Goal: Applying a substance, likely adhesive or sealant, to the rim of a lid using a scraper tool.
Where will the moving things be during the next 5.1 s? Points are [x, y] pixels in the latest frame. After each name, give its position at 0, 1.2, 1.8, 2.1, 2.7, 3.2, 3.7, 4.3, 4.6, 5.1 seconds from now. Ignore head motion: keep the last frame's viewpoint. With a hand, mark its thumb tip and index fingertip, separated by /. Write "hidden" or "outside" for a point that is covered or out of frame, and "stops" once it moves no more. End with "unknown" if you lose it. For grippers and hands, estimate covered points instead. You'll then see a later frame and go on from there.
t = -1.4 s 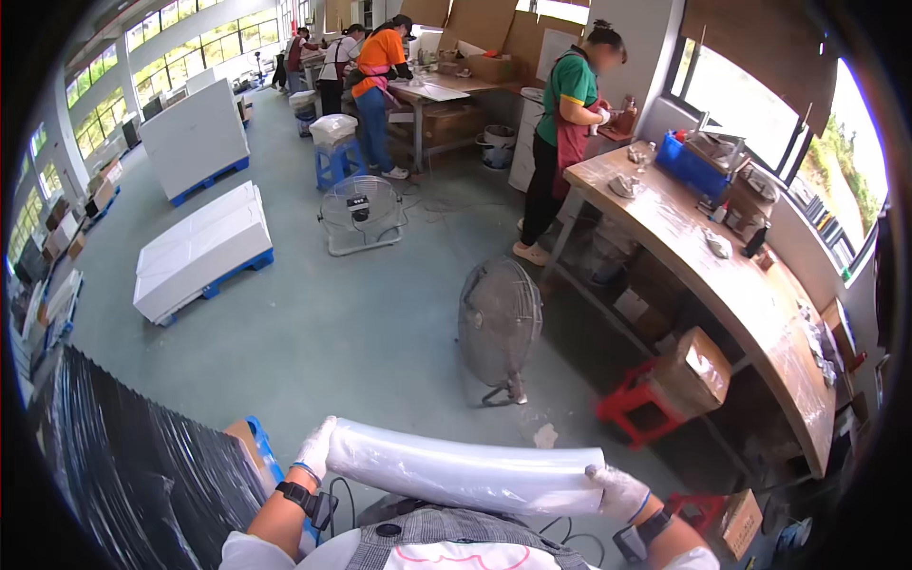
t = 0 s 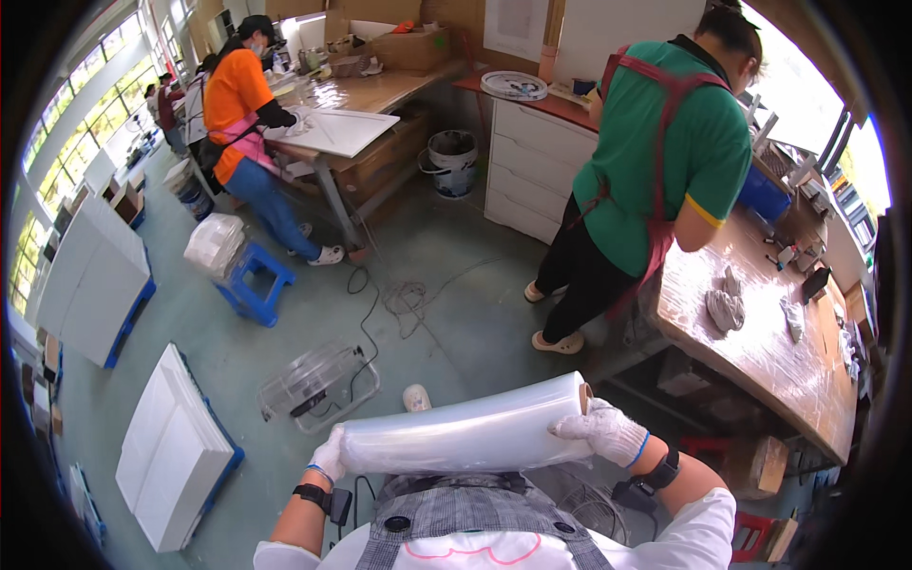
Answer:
roll of clear stretch film: [463, 433] [510, 84] [556, 62] [588, 86] [634, 113] [633, 115] hidden hidden hidden hidden
left hand: [338, 424]/[354, 428] [462, 97]/[470, 106] [498, 81]/[496, 86] [509, 78]/[506, 82] [557, 83]/[552, 88] [559, 75]/[554, 80] [556, 82]/[552, 88] [538, 96]/[535, 102] [542, 97]/[541, 103] [545, 99]/[546, 103]
right hand: [555, 431]/[547, 417] [522, 51]/[530, 61] [556, 59]/[562, 67] [592, 83]/[594, 91] [644, 112]/[645, 120] [643, 113]/[640, 119] [634, 121]/[634, 126] [617, 130]/[619, 135] stops

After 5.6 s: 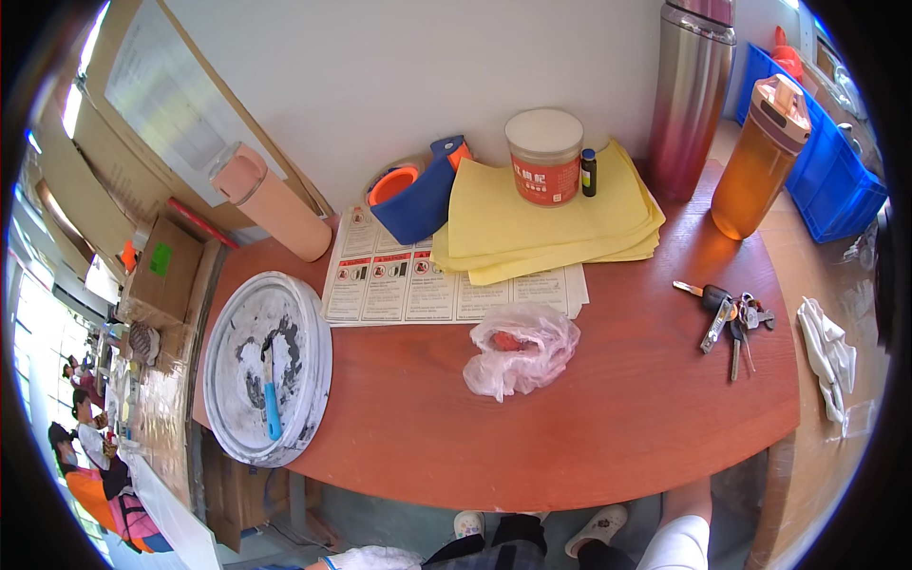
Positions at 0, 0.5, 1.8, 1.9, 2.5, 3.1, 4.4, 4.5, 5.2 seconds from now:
round white paint-stained bucket lid: [266, 368] [266, 368] [266, 368] [266, 368] [266, 368] [266, 368] [272, 373] [272, 378] [270, 506]
scraper with blue handle: [271, 395] [271, 395] [271, 395] [271, 395] [271, 395] [271, 395] [271, 395] [271, 395] [284, 529]
left hand: [407, 562]/[418, 561] [413, 564]/[429, 556] [664, 499]/[619, 438] [665, 506]/[620, 446] outside unknown
right hand: [676, 418]/[682, 416] [681, 415]/[687, 412] [705, 420]/[707, 413] [706, 419]/[708, 412] outside unknown

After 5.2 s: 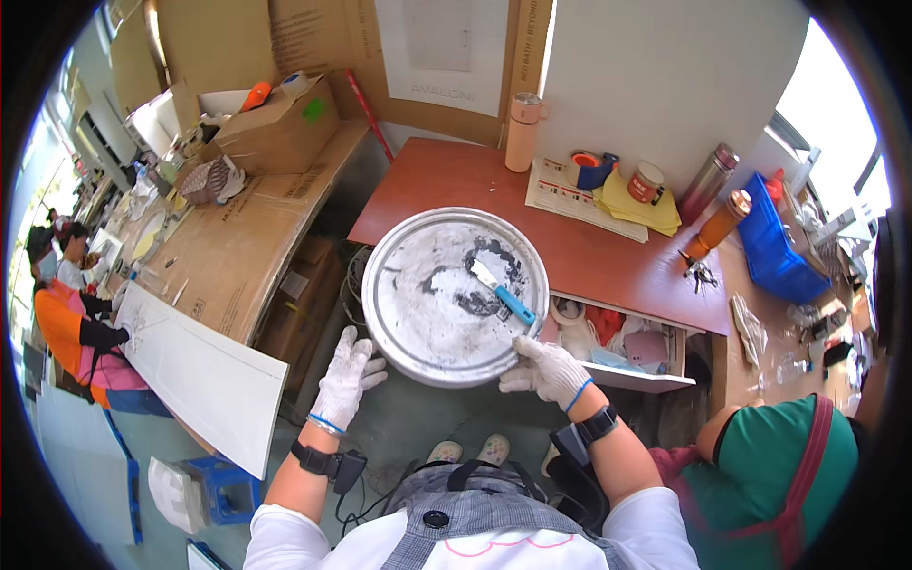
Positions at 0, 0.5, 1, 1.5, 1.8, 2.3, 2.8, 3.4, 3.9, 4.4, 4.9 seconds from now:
round white paint-stained bucket lid: [455, 295] [450, 353] [473, 380] [505, 419] [526, 421] [516, 486] outside outside hidden hidden hidden
scraper with blue handle: [503, 292] [499, 362] [517, 401] [536, 458] [543, 477] [527, 547] outside outside hidden hidden hidden
left hand: [361, 343]/[356, 331] [350, 369]/[357, 350] [392, 391]/[400, 369] [523, 481]/[532, 460] [563, 513]/[568, 501] outside/[574, 566] outside unknown
right hand: [518, 339]/[505, 348] [495, 411]/[495, 426] [505, 442]/[528, 421] [583, 543]/[592, 540] outside outside unknown

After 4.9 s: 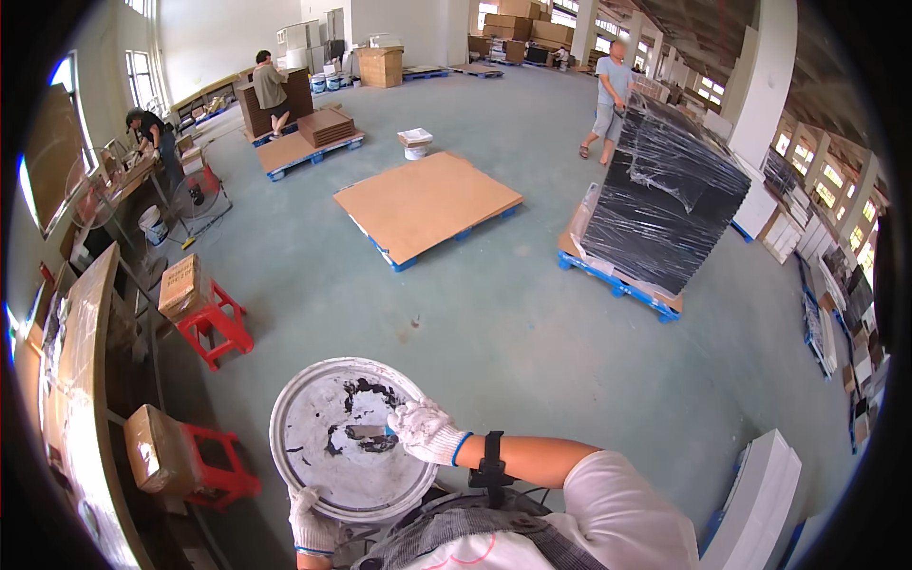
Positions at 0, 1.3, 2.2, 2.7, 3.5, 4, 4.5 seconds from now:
round white paint-stained bucket lid: [355, 439] [103, 343] [63, 395] stops
scraper with blue handle: [378, 430] [109, 328] [59, 383] [58, 384] stops
left hand: [311, 495]/[298, 468] [103, 364]/[101, 368] [71, 404]/[73, 412] [69, 416]/[70, 428] stops
right hand: [403, 432]/[399, 427] [113, 324]/[110, 324] [59, 374]/[59, 384] [57, 379]/[58, 387] stops

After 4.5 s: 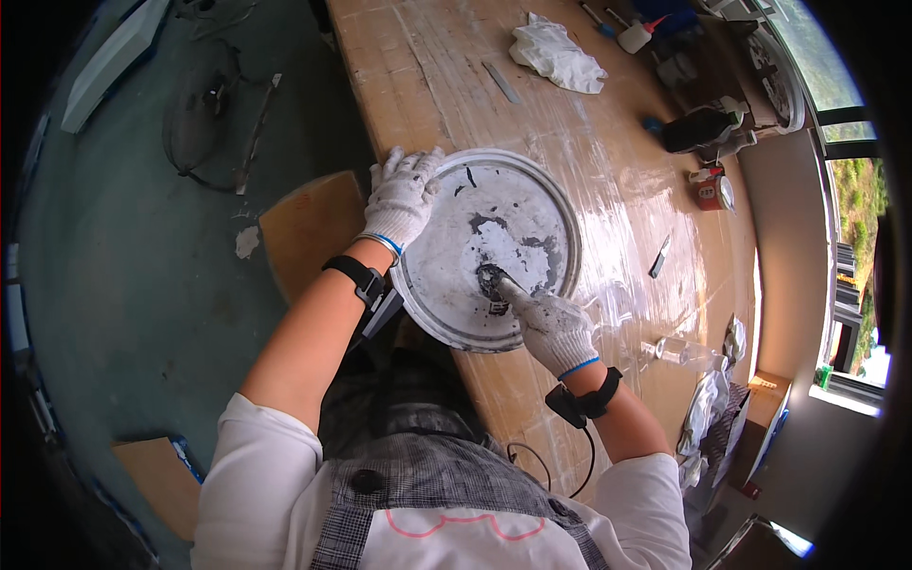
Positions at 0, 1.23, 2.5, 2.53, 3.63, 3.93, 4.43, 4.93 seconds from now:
round white paint-stained bucket lid: [484, 249] [487, 251] [488, 249] [487, 248] [489, 245] [500, 245] [489, 268] [272, 396]
scraper with blue handle: [503, 288] [500, 298] [499, 286] [502, 293] [490, 228] [503, 228] [578, 318] [422, 376]
left hand: [431, 181]/[434, 152] [432, 183]/[436, 154] [432, 181]/[437, 151] [430, 181]/[436, 151] [435, 177]/[439, 148] [447, 175]/[453, 145] [408, 220]/[388, 180] [214, 430]/[211, 398]
right hand: [526, 311]/[511, 285] [525, 317]/[502, 292] [516, 307]/[502, 285] [520, 312]/[504, 289] [508, 251]/[490, 223] [518, 251]/[502, 218] [573, 344]/[575, 312] [441, 410]/[420, 370]

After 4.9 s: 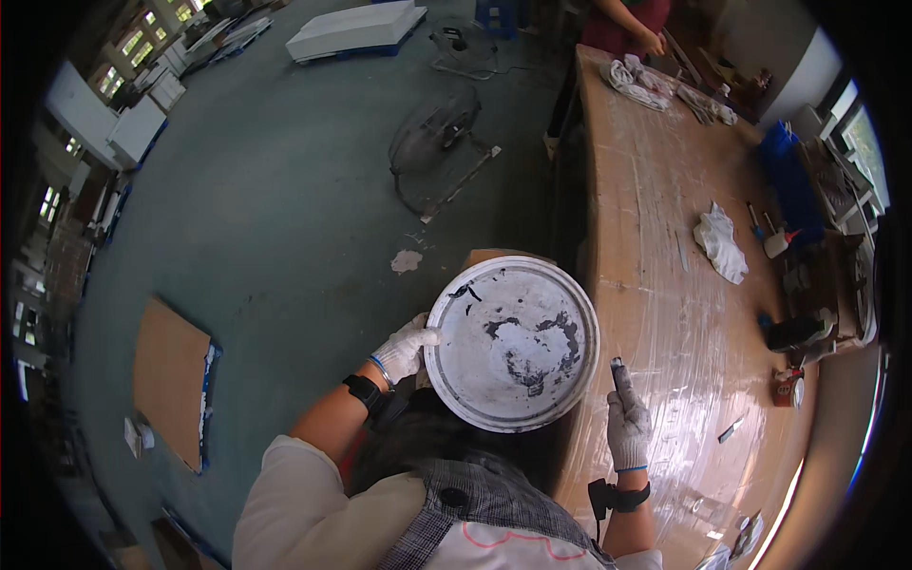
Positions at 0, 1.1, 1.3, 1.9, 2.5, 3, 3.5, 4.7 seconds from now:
round white paint-stained bucket lid: [510, 343] [138, 340] [156, 260] [230, 99] [278, 41] outside outside outside
scraper with blue handle: [620, 373] [165, 299] [195, 217] [278, 85] [308, 30] outside outside outside
left hand: [439, 336]/[447, 318] [138, 382]/[139, 375] [146, 304]/[147, 297] [204, 122]/[207, 120] [255, 51]/[259, 49] outside/[327, 1] outside outside
right hand: [616, 401]/[621, 369] [170, 310]/[165, 296] [199, 230]/[198, 216] [276, 91]/[280, 84] [302, 34]/[311, 31] outside outside outside/[612, 1]

